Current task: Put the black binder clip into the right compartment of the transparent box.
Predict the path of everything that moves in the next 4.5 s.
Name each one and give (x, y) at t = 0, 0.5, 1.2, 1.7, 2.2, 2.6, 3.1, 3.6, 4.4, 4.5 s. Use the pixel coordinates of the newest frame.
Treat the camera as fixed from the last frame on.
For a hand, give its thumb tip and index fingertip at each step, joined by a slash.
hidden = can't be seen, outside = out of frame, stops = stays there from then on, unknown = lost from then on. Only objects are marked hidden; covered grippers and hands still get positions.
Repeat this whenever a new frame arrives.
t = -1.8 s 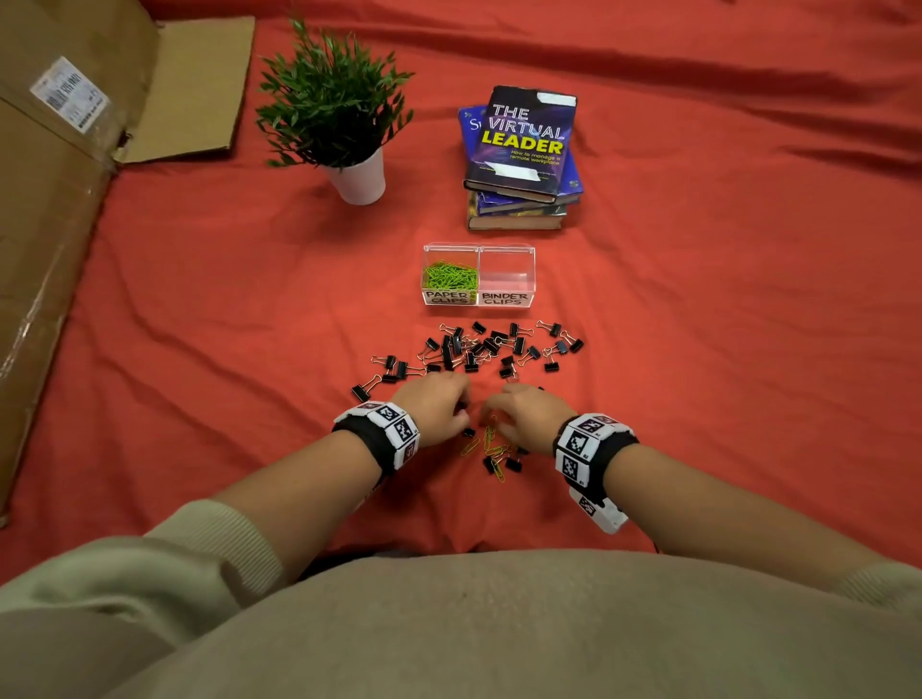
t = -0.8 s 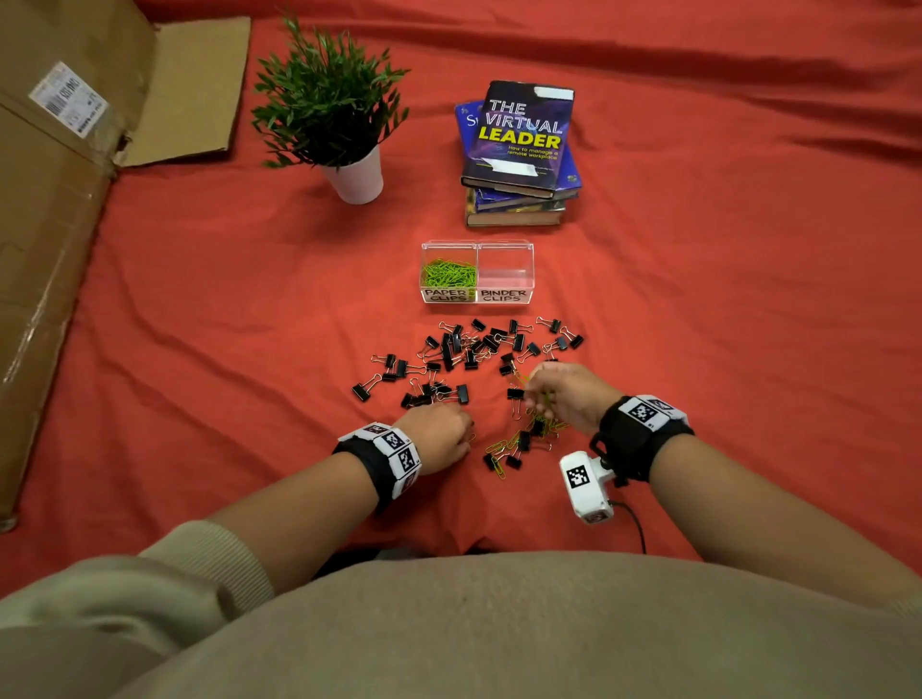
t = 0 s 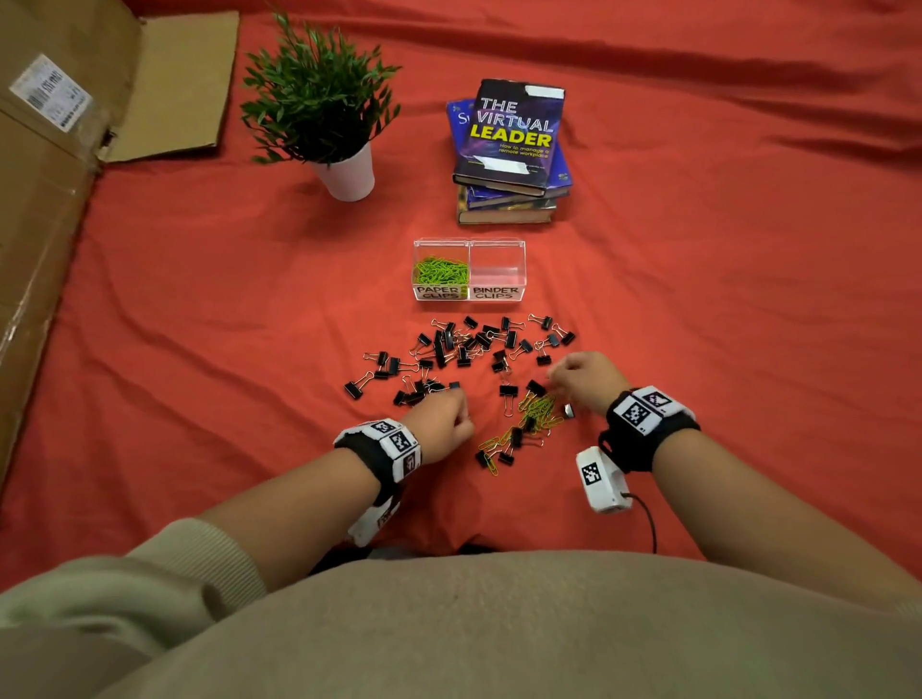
bunch of green paper clips: (542, 409) (545, 405) (549, 393) (576, 388) hidden hidden hidden (565, 403) hidden hidden
small bunch of green paper clips: (490, 461) (490, 461) (490, 461) (490, 461) (490, 461) (490, 456) (471, 435) hidden hidden hidden
left hand: (468, 420)/(464, 420) (514, 371)/(517, 377) (494, 378)/(492, 374) (505, 415)/(503, 415) (476, 405)/(493, 418) (494, 467)/(484, 447) (468, 439)/(468, 420) (477, 417)/(471, 418) (475, 416)/(463, 410) (471, 415)/(464, 408)
right hand: (555, 374)/(548, 382) (548, 414)/(547, 395) (545, 401)/(555, 395) (564, 368)/(560, 372) (562, 432)/(565, 422) (554, 428)/(548, 409) (552, 423)/(555, 423) (559, 396)/(559, 395) (535, 407)/(545, 392) (538, 407)/(544, 398)

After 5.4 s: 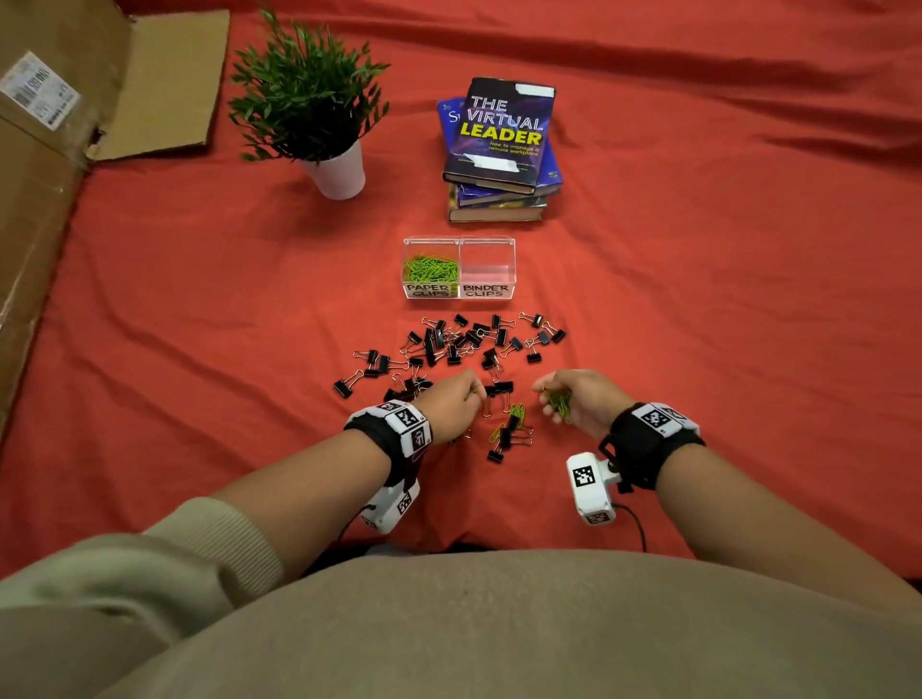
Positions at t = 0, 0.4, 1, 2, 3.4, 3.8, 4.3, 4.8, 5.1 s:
bunch of green paper clips: (558, 402) (518, 412) (512, 412) (530, 317) hidden hidden hidden hidden hidden
left hand: (474, 392)/(482, 397) (493, 421)/(484, 413) (485, 424)/(482, 413) (423, 261)/(432, 264) (454, 389)/(450, 376) (419, 365)/(421, 362) (408, 365)/(411, 351) stops
right hand: (550, 387)/(534, 391) (510, 424)/(530, 420) (510, 415)/(525, 411) (518, 306)/(517, 311) (530, 414)/(516, 418) (529, 423)/(533, 425) (461, 265)/(450, 263) (431, 335)/(418, 316) (441, 353)/(433, 344)

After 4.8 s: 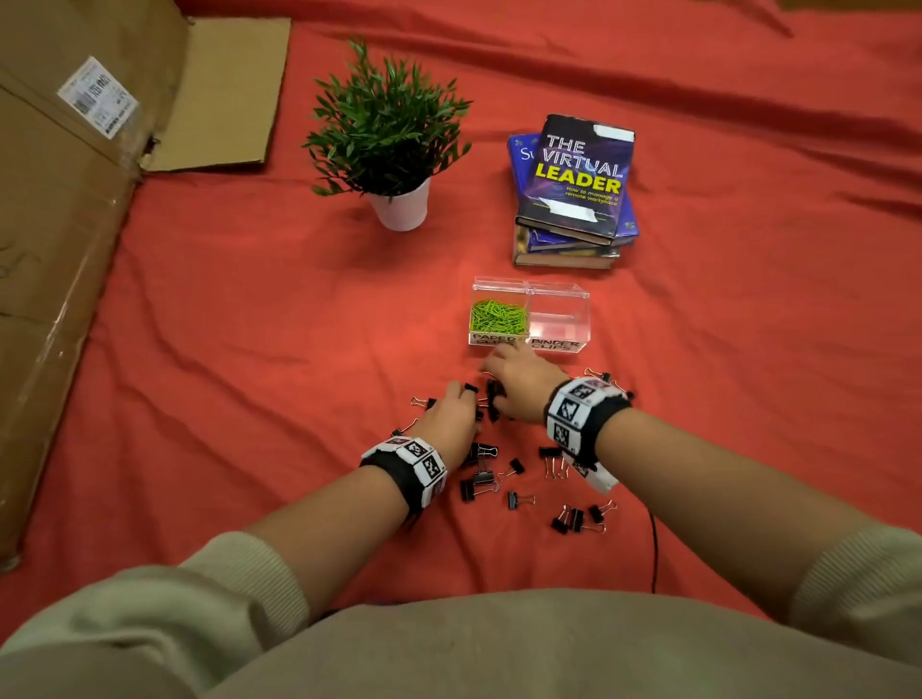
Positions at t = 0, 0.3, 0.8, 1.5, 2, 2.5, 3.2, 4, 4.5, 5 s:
bunch of black binder clips: (494, 396) (495, 406) (561, 357) (565, 325) (565, 325) (565, 325) hidden hidden hidden hidden
bunch of black binder clips: (473, 396) (480, 408) (477, 385) (552, 298) hidden hidden hidden hidden hidden hidden
bunch of black binder clips: hidden hidden hidden (612, 397) (596, 409) (602, 402) (567, 321) hidden hidden hidden
bunch of black binder clips: hidden hidden hidden (560, 400) (570, 403) (545, 409) (534, 408) (559, 320) hidden hidden
bunch of black binder clips: hidden hidden hidden hidden hidden (573, 440) (573, 406) (578, 394) (550, 318) (556, 321)
left hand: (475, 425)/(468, 404) (475, 422)/(475, 404) (484, 387)/(488, 376) (552, 304)/(558, 305) (557, 411)/(581, 374) (523, 407)/(533, 399) (532, 416)/(537, 392) (555, 324)/(559, 307) (512, 426)/(519, 393) (515, 440)/(514, 416)
right hand: (499, 392)/(484, 368) (506, 409)/(496, 397) (536, 357)/(542, 351) (598, 341)/(597, 337) (590, 430)/(585, 394) (587, 411)/(584, 409) (572, 416)/(562, 380) (568, 412)/(568, 399) (566, 321)/(543, 310) (522, 472)/(539, 428)

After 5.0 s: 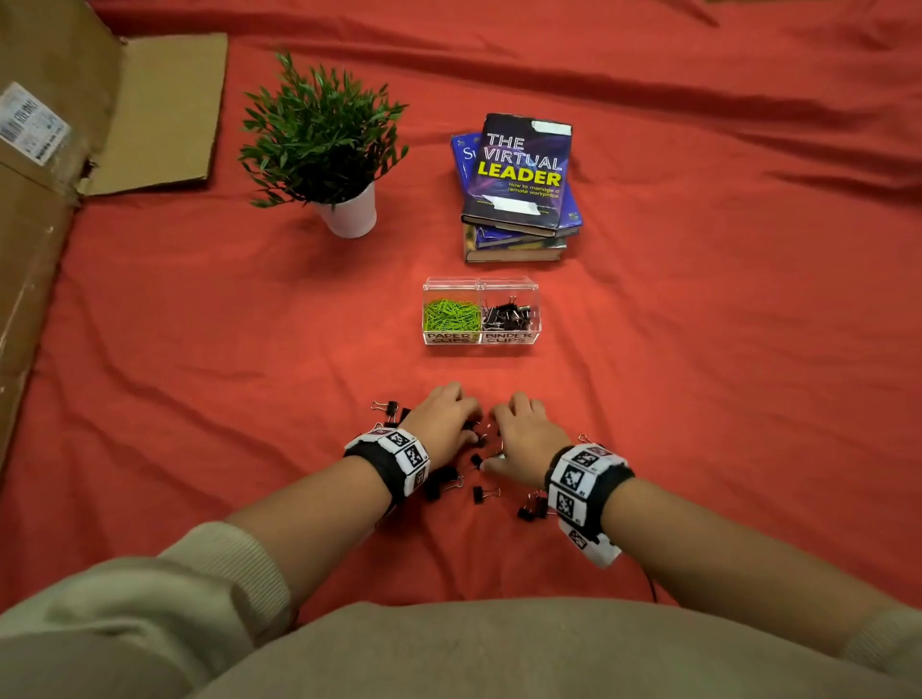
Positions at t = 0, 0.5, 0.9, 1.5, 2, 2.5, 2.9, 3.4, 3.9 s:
bunch of black binder clips: (473, 427) (453, 431) (457, 408) (516, 304) hidden hidden hidden hidden hidden
bunch of black binder clips: (500, 441) (494, 450) (517, 317) hidden hidden hidden hidden hidden hidden
bunch of black binder clips: hidden hidden (550, 497) (550, 497) (540, 502) (532, 476) (528, 435) (507, 459) (520, 419)
bunch of black binder clips: hidden hidden (492, 489) (492, 489) (491, 496) (482, 462) (468, 443) (467, 464) (473, 452)
left hand: (476, 434)/(475, 411) (455, 435)/(455, 417) (462, 412)/(460, 404) (517, 304)/(515, 299) (504, 494)/(499, 446) (484, 469)/(486, 447) (474, 451)/(473, 426) (473, 482)/(468, 436) (473, 454)/(466, 434)
right hand: (484, 465)/(499, 421) (499, 450)/(493, 452) (512, 332)/(511, 332) (570, 414)/(570, 404) (539, 528)/(526, 463) (526, 489)/(527, 476) (532, 422)/(525, 423) (512, 482)/(502, 444) (520, 437)/(516, 424)

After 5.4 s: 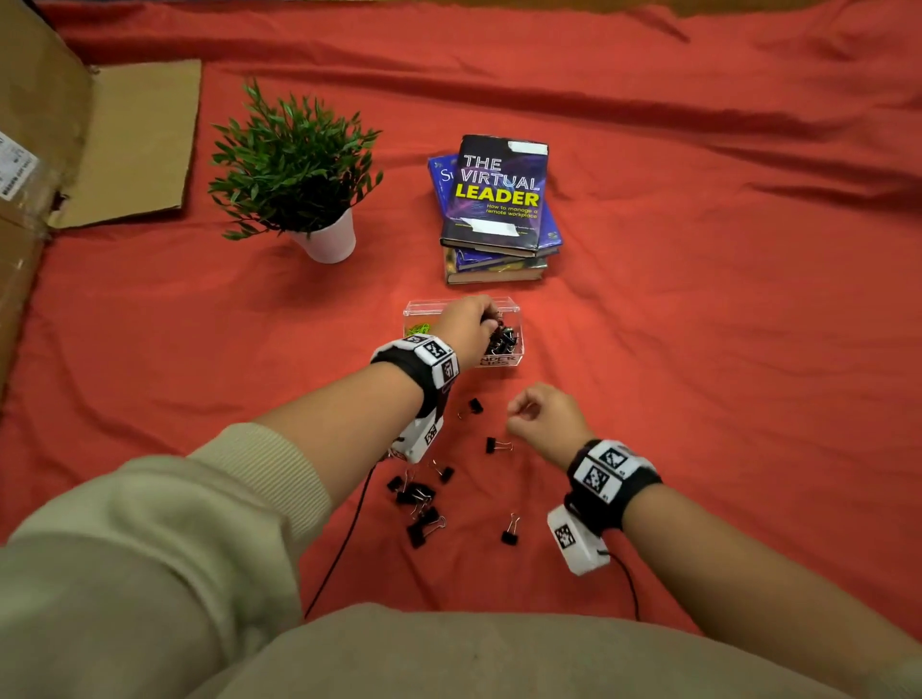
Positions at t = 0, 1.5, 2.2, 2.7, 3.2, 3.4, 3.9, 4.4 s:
black binder clip: (510, 536) (509, 538) (500, 331) hidden hidden hidden hidden hidden
bunch of black binder clips: (365, 455) (365, 455) (359, 432) (365, 443) (371, 450) (379, 446) (397, 404) (478, 325)
black binder clip: (421, 429) (421, 429) (421, 429) (390, 444) (424, 444) (451, 412) hidden hidden
bunch of black binder clips: (416, 502) (416, 502) (416, 502) (416, 502) (416, 502) (416, 502) (416, 502) (436, 499)
left hand: (491, 321)/(496, 322) (440, 480)/(445, 466) (373, 426)/(372, 422) (379, 456)/(376, 419) (380, 460)/(374, 438) (376, 450)/(379, 438) (400, 409)/(404, 406) (476, 328)/(484, 325)
right hand: (511, 426)/(511, 421) (515, 541)/(508, 525) (502, 343)/(498, 341) (394, 455)/(393, 421) (423, 456)/(417, 446) (447, 426)/(442, 416) (455, 368)/(456, 357) (444, 506)/(427, 496)

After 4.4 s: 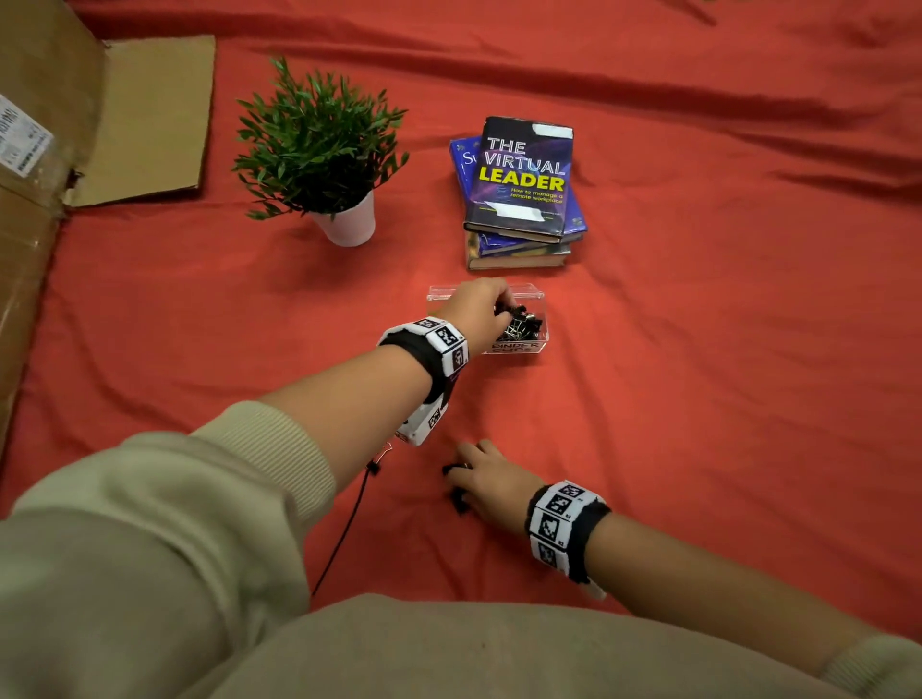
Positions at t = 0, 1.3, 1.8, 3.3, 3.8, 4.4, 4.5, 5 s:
bunch of black binder clips: (458, 484) (501, 318) (510, 321) hidden hidden hidden hidden hidden
pair of black binder clips: hidden (509, 435) (512, 429) (524, 308) (525, 311) (508, 317) stops
left hand: (503, 313)/(510, 310) (423, 441)/(420, 429) (413, 451)/(412, 436) (421, 393)/(428, 378) (517, 312)/(518, 301) (491, 317)/(503, 306) (475, 315)/(487, 303) (410, 456)/(406, 437)
right hand: (467, 491)/(450, 481) (508, 347)/(502, 341) (511, 440)/(508, 437) (538, 319)/(522, 311) (530, 329)/(521, 323) (518, 335)/(510, 333) (497, 384)/(490, 381) (473, 471)/(455, 456)

